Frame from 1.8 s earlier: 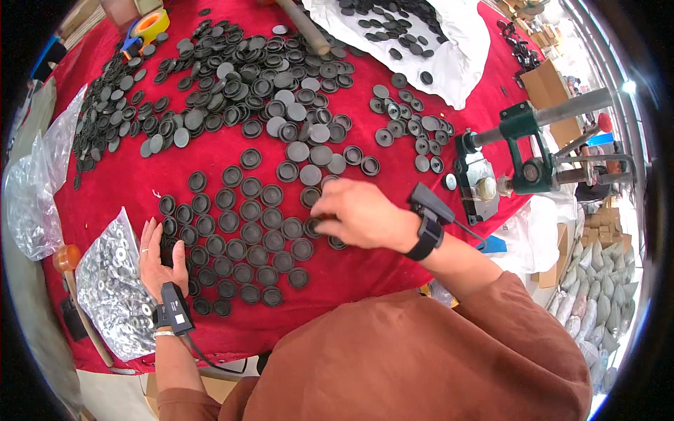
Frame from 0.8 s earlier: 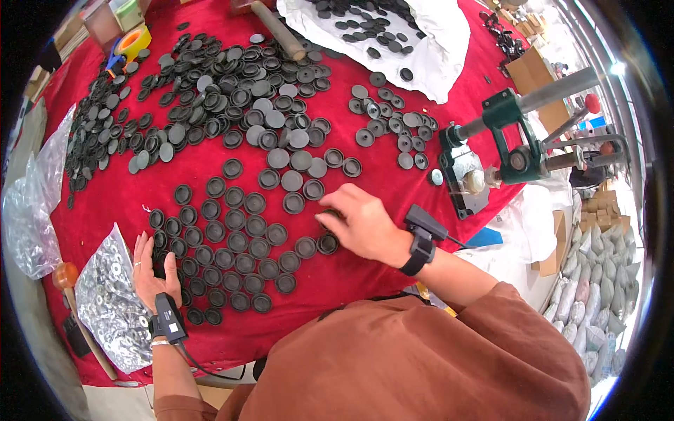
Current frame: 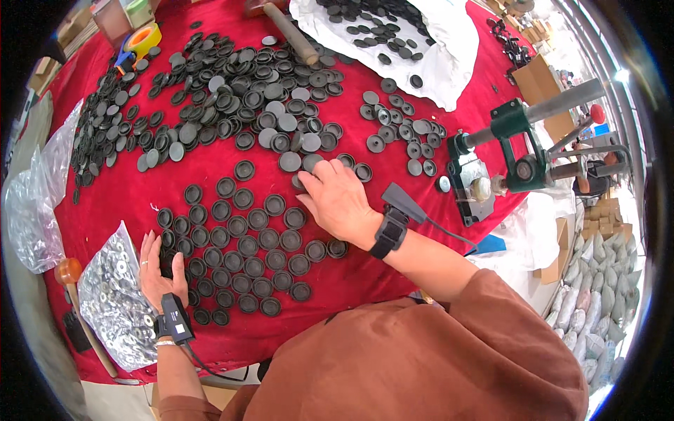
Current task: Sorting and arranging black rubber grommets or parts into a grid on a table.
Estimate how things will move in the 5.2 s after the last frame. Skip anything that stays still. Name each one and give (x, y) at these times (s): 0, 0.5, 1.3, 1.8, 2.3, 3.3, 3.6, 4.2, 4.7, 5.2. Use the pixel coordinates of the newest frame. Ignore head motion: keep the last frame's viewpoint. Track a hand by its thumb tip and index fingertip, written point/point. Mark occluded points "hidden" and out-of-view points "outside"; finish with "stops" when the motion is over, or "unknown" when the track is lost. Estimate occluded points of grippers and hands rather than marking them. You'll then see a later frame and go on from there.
black rubber cap: (312, 162) (317, 162) (360, 210) hidden hidden hidden hidden hidden hidden hidden
black rubber cap: (331, 175) (331, 175) (331, 175) (331, 175) (353, 186) hidden hidden hidden hidden hidden
black rubber cap: (362, 172) (362, 172) (362, 172) (362, 172) (362, 172) (353, 213) hidden hidden hidden hidden
black rubber cap: (290, 161) (290, 161) (290, 161) (290, 161) (290, 161) (290, 161) (290, 161) (341, 183) (379, 168) (379, 168)
black rubber cap: hidden hidden hidden hidden hidden hidden hidden (324, 151) (324, 151) (325, 179)
right hand: (303, 198)/(302, 179) (320, 177)/(325, 157) (360, 204)/(366, 205) (346, 191)/(349, 176) (353, 186)/(360, 188) (318, 256)/(307, 222) (313, 235)/(305, 208) (343, 172)/(337, 179) (301, 191)/(301, 172) (336, 191)/(339, 183)

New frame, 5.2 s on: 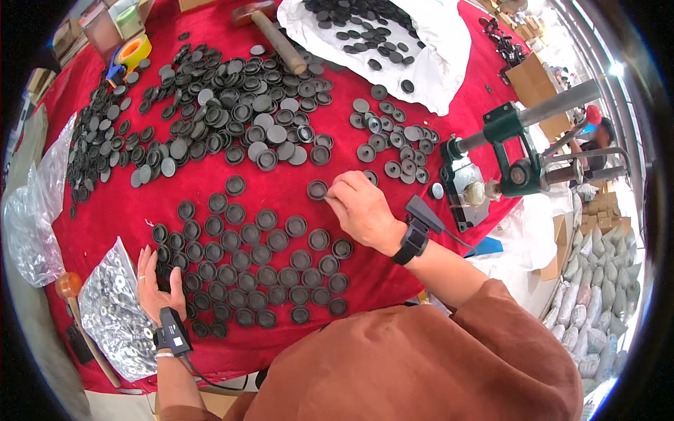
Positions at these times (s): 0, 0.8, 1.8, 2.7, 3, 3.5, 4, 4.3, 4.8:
black rubber cap: (297, 156) (297, 156) (297, 156) (296, 152) (293, 150) (296, 177) (296, 177) hidden hidden
right hand: (327, 202)/(330, 194) (329, 204)/(326, 191) (302, 148)/(308, 144) (300, 162)/(303, 151) (295, 159)/(300, 152) (280, 150)/(286, 130) (304, 162)/(308, 149) (288, 200)/(286, 169) (342, 212)/(334, 188)

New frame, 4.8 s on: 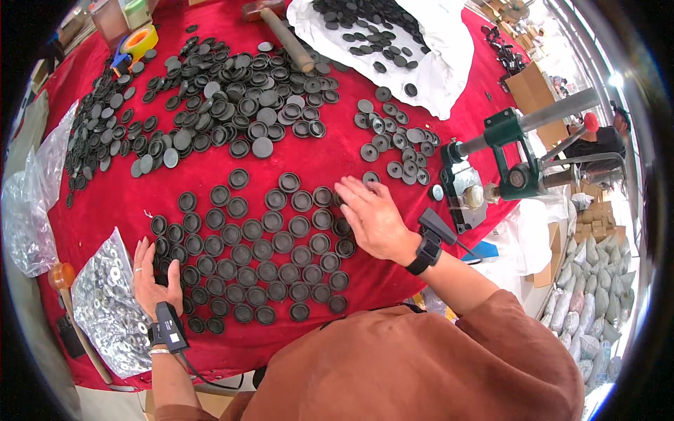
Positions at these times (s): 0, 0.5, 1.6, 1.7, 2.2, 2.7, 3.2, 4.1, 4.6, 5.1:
right hand: (345, 210)/(338, 186) (262, 153)/(265, 135) (269, 164)/(269, 158) (268, 167)/(267, 159) (267, 190)/(263, 181) (257, 160)/(260, 138) (282, 181)/(290, 159) (305, 184)/(312, 156) (261, 240)/(257, 197) (288, 143)/(302, 103)

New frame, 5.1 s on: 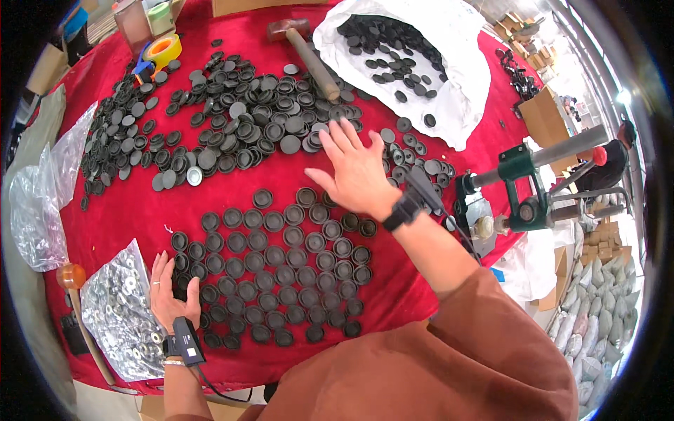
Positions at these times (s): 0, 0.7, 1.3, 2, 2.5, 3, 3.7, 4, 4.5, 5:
black rubber cap: (291, 144) (291, 144) (291, 144) (291, 144) (310, 165) (300, 173) hidden hidden hidden hidden
right hand: (312, 170)/(326, 131) (305, 172)/(314, 140) (339, 144)/(345, 143) (293, 194)/(291, 184) (323, 174)/(321, 170) (303, 182)/(301, 168) (304, 189)/(300, 162) (311, 173)/(314, 149) (327, 136)/(325, 128) (339, 139)/(346, 143)

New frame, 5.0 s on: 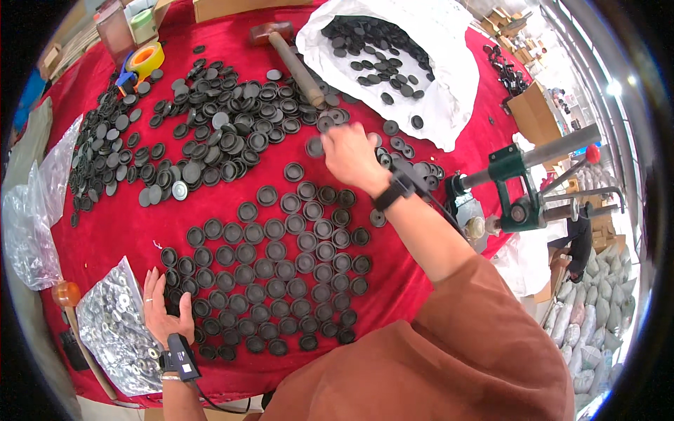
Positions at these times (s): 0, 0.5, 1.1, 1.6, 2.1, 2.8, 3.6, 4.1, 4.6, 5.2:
right hand: (323, 144)/(331, 148) (336, 177)/(329, 167) (346, 164)/(344, 160) (287, 199)/(284, 172) (271, 181)/(269, 169) (241, 188)/(253, 162) (204, 179)/(198, 160) (199, 210)/(194, 187) (192, 226)/(192, 213) (197, 224)/(195, 184)

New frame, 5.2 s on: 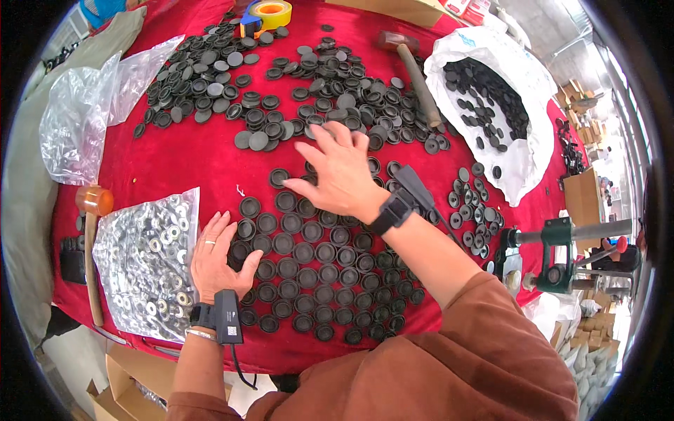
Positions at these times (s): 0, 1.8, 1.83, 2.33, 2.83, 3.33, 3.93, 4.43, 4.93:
left hand: (254, 253)/(234, 223) (247, 245)/(232, 216) (247, 245)/(232, 217) (253, 250)/(233, 221) (253, 251)/(234, 221) (254, 251)/(234, 222) (252, 252)/(230, 220) (256, 253)/(219, 209) (255, 256)/(222, 214)
right hand: (291, 187)/(303, 148) (233, 188)/(243, 176) (238, 182)/(247, 168) (291, 153)/(301, 133) (265, 152)/(273, 138) (293, 143)/(293, 130) (274, 175)/(282, 133) (270, 160)/(284, 125) (234, 163)/(240, 127)

